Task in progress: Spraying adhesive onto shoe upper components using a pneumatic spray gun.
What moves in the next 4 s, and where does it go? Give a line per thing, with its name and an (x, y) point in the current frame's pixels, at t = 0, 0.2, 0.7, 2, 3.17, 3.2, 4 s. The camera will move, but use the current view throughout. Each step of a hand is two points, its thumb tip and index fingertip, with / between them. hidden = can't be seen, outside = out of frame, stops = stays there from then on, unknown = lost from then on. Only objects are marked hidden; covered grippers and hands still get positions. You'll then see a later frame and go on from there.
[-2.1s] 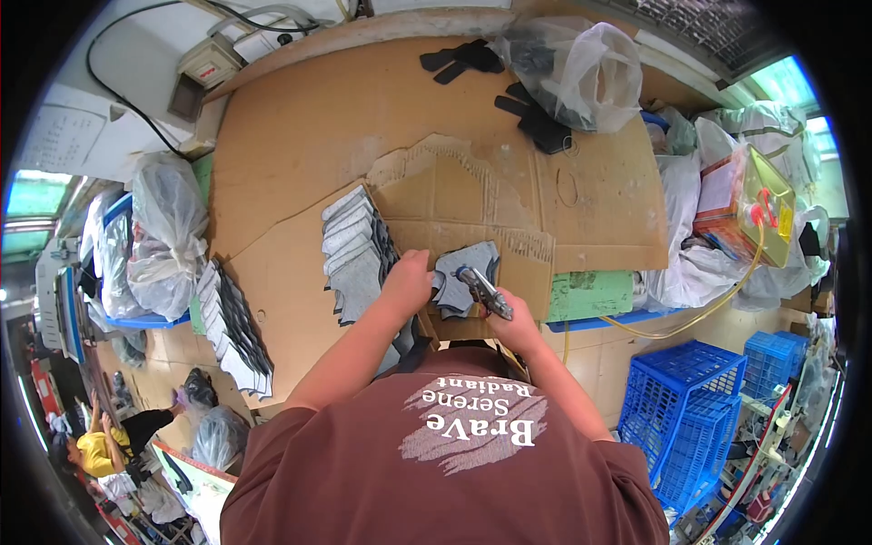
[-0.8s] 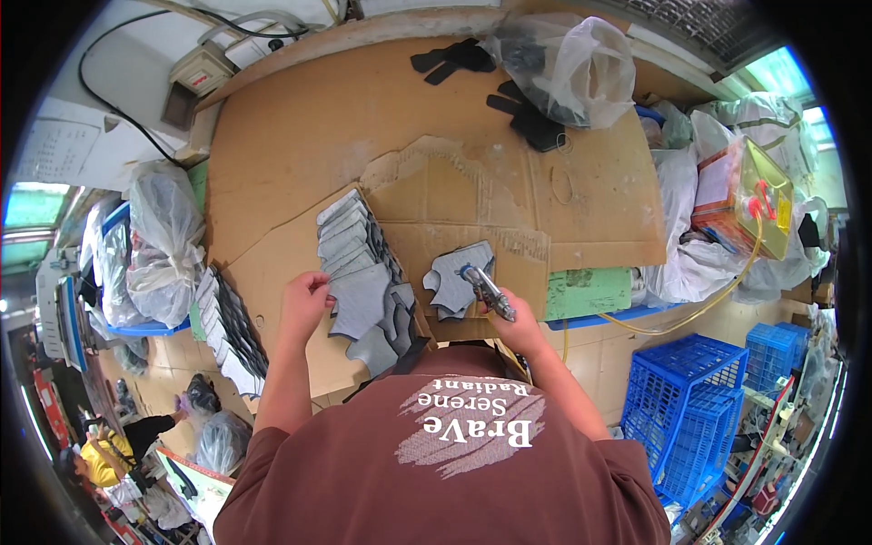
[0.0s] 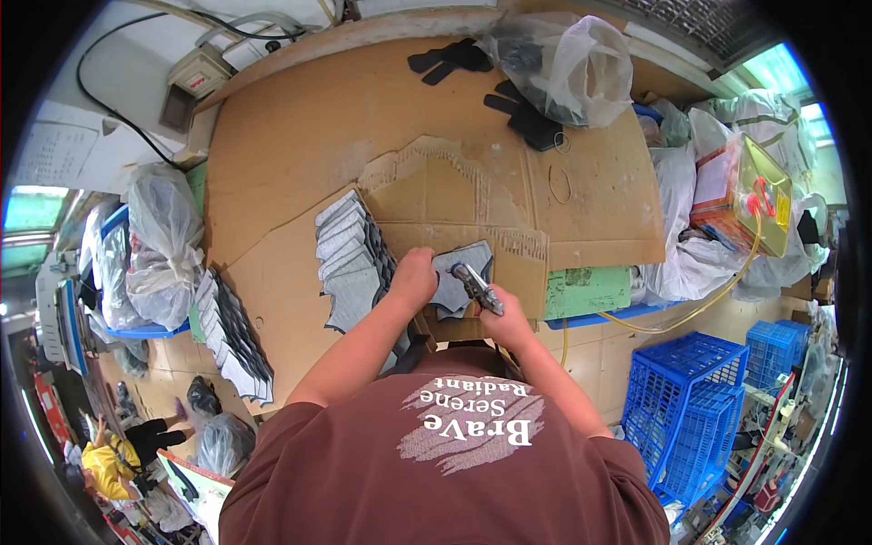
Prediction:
metal spray gun: (478, 287) (494, 285) (500, 287) (502, 279) (475, 288) (476, 288) (524, 275)
grey shoe upper piece: (456, 274) (457, 275) (424, 280) (355, 301) hidden hidden hidden
grey shoe upper piece: hidden hidden (465, 271) (460, 272) (352, 306) stops
left hand: (430, 267)/(430, 261) (429, 267)/(431, 258) (390, 273)/(394, 267) (434, 270)/(431, 261) stops
right hand: (480, 311)/(479, 305) (493, 308)/(491, 301) (502, 313)/(496, 300) (502, 303)/(497, 294) (481, 311)/(479, 307) (481, 311)/(479, 306) (522, 305)/(513, 286)

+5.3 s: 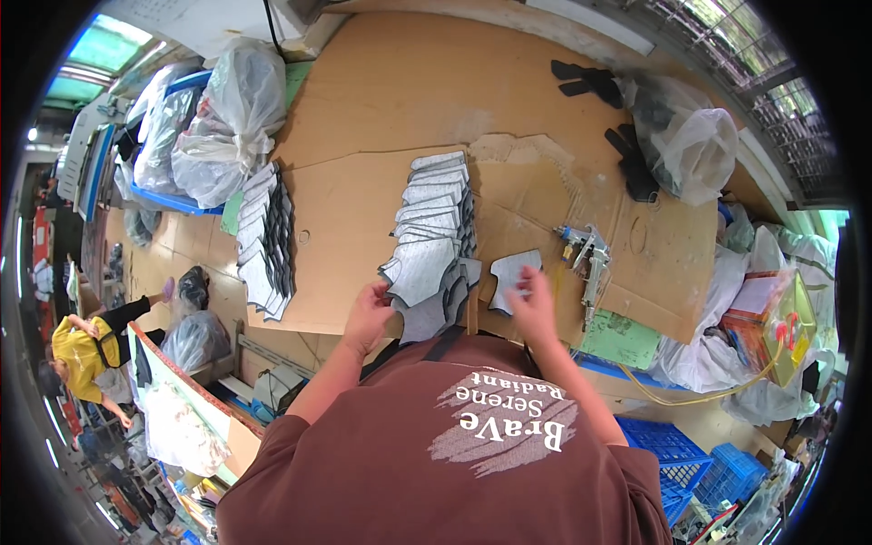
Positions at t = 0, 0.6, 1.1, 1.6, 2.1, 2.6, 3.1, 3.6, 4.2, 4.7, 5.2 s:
overlapping row of grey shoe pieces: (435, 234) (435, 231) (437, 236) (442, 237) (442, 239) (437, 234) (349, 237) (306, 237) stops
grey shoe upper piece: (420, 270) (420, 270) (427, 267) (443, 261) (445, 260) (438, 260) (351, 257) (310, 251) (308, 257) (306, 271) (306, 271)
left hand: (395, 309)/(389, 288) (413, 292)/(390, 276) (429, 326)/(406, 294) (433, 320)/(412, 308) (440, 316)/(424, 304) (435, 311)/(417, 304) (355, 310)/(347, 303) (316, 300)/(304, 298) (309, 295)/(303, 289) (311, 307)/(295, 293) (326, 315)/(310, 305)
right hand: (504, 294)/(520, 269) (464, 268)/(499, 238) (459, 188)/(483, 176) (456, 174)/(469, 169) (448, 175)/(456, 174) (450, 176)/(452, 171) (362, 178)/(368, 176) (324, 180)/(341, 165) (339, 244)/(343, 228) (358, 251)/(353, 231) (558, 268)/(569, 259)

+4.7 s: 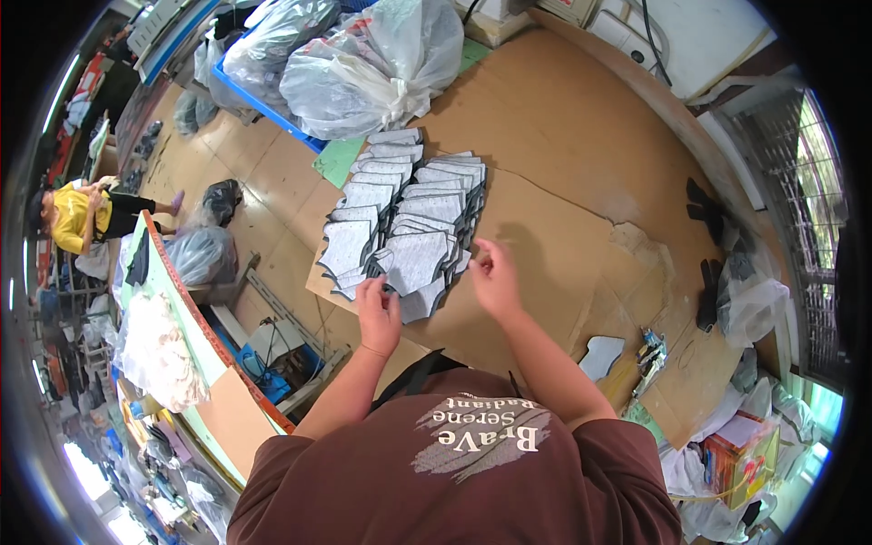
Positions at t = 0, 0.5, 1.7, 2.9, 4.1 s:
metal spray gun: (653, 356) (653, 356) (649, 348) (647, 355) (622, 393)
left hand: (390, 298)/(380, 278) (401, 312)/(391, 297) (392, 316)/(371, 305) (402, 281)/(393, 259) (565, 322)/(567, 317)
right hand: (471, 268)/(476, 246) (625, 356)/(635, 351) (634, 366)/(641, 359) (635, 367)/(635, 362) (596, 405)/(598, 390)

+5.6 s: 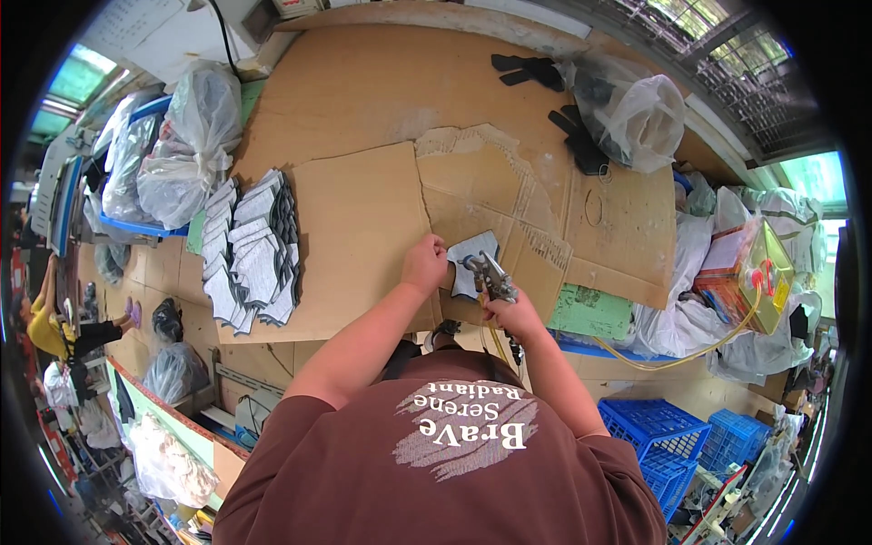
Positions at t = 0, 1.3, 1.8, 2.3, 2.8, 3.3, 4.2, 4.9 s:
metal spray gun: (495, 278) (542, 240) (589, 230) (619, 222) (626, 224) stops
grey shoe upper piece: (470, 260) (265, 235) (260, 225) hidden hidden hidden hidden hidden
bundle of grey and black shoe pieces: hidden hidden hidden hidden hidden hidden (657, 170) (604, 204)
translucent plastic bag: (629, 112) (629, 112) (629, 112) (629, 112) (617, 117) (617, 108) (643, 129) (643, 116)
thin white rubber band: hidden hidden hidden hidden hidden hidden (660, 168) (605, 240)
left hand: (441, 253)/(438, 246) (236, 244)/(241, 234) (210, 235)/(212, 227) (347, 209)/(347, 209) (392, 286)/(388, 283) (382, 345)/(377, 343) (415, 271)/(410, 265) (585, 215)/(579, 188)
right hand: (485, 306)/(484, 296) (541, 254)/(540, 250) (583, 238)/(583, 251) (611, 227)/(615, 230) (623, 119)/(621, 118) (576, 73)/(577, 75) (662, 179)/(665, 157) (613, 262)/(648, 205)

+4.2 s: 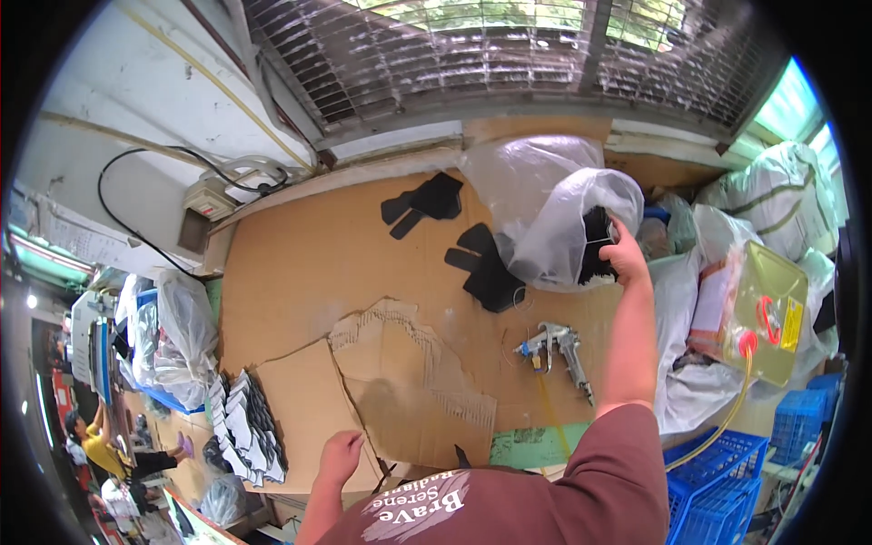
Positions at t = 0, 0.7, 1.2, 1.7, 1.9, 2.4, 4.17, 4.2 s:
bundle of grey and black shoe pieces: (597, 245) (478, 376) (406, 420) (398, 407) (406, 407) (428, 402) (438, 388) (436, 389)
thin white rubber band: (599, 241) (486, 414) (404, 430) hidden hidden hidden hidden hidden
left hand: (360, 442)/(357, 436) (453, 399)/(464, 354) (375, 423)/(385, 401) (396, 439)/(390, 437) (398, 437)/(393, 435) (417, 431)/(412, 426) (390, 485)/(390, 486) (385, 484)/(385, 484)
right hand: (603, 257)/(605, 219) (495, 438)/(531, 361) (409, 428)/(408, 384) (397, 415)/(423, 370) (405, 413)/(431, 371) (426, 402)/(454, 367) (452, 389)/(443, 374) (451, 386)/(437, 374)

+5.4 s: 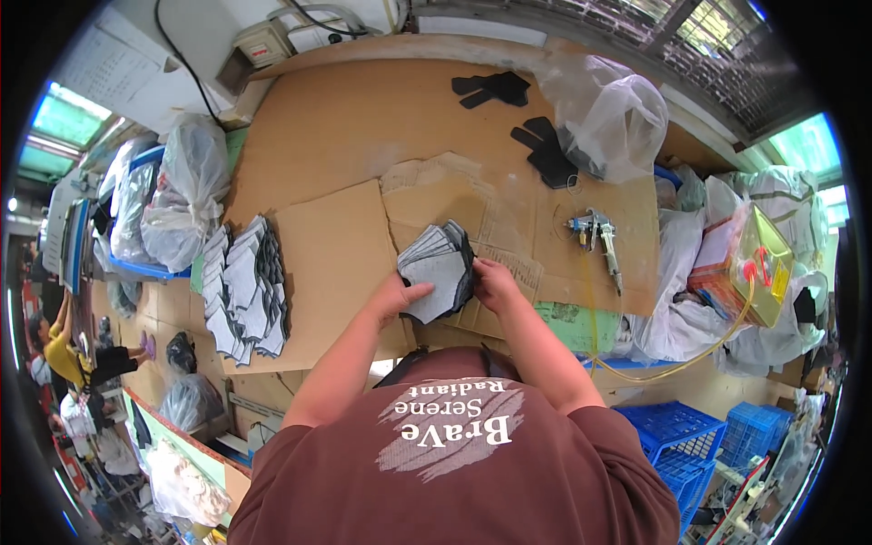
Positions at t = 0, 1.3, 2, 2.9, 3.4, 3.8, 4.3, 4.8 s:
metal spray gun: (599, 233) (599, 233) (599, 233) (599, 233) (598, 235) (622, 234) (561, 279) (523, 289)
thin white rubber band: hidden hidden (395, 272) (330, 261) (295, 255) stops
left hand: (432, 287)/(427, 267) (411, 273)/(413, 278) (389, 272)/(390, 271) (289, 230)/(286, 229) (392, 304)/(388, 298) (393, 296)/(390, 291) (434, 270)/(427, 266) (430, 268)/(426, 268)
right hand: (471, 259)/(461, 260) (454, 322)/(440, 314) (484, 313)/(468, 300) (496, 491)/(427, 407) (607, 259)/(615, 245) (620, 274)/(615, 249) (558, 321)/(540, 298) (521, 322)/(507, 306)

